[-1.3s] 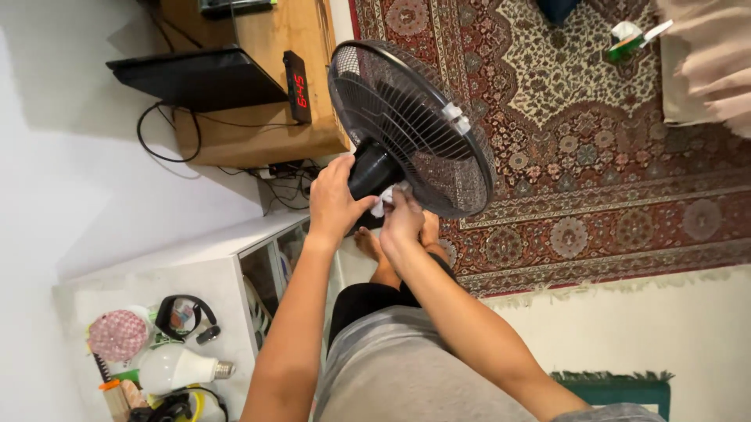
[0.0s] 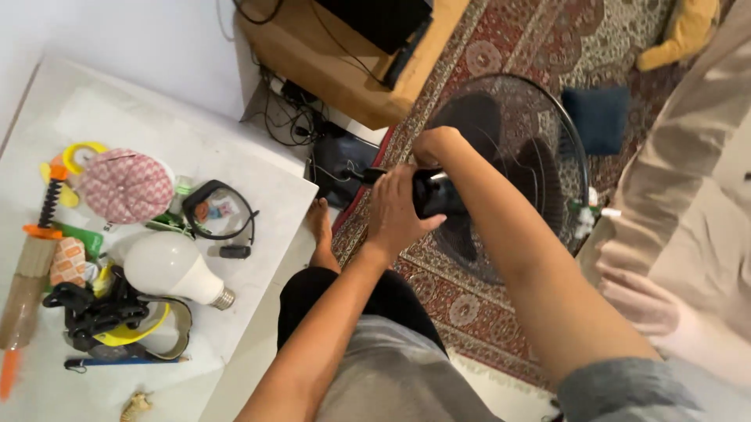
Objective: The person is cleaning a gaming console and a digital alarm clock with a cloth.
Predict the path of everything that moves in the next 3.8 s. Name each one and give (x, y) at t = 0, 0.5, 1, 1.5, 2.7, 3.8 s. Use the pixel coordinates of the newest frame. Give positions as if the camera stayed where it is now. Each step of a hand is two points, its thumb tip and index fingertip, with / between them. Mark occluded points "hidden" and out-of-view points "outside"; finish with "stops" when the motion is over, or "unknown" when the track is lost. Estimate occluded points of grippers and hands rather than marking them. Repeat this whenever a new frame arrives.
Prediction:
white cleaning cloth: hidden (450, 158) (430, 152) (580, 277) (564, 315) (397, 166)
black standing fan: (499, 176) (496, 179) (507, 171) (504, 179) (503, 176) (507, 156)
left hand: (442, 218)/(412, 164) (446, 217)/(416, 165) (441, 221)/(390, 166) (435, 222)/(422, 165) (415, 219)/(396, 160) (403, 198)/(407, 179)
right hand: (430, 157)/(430, 157) (459, 172)/(452, 170) (445, 156)/(441, 149) (618, 214)/(598, 226) (574, 323)/(607, 297) (408, 207)/(399, 191)

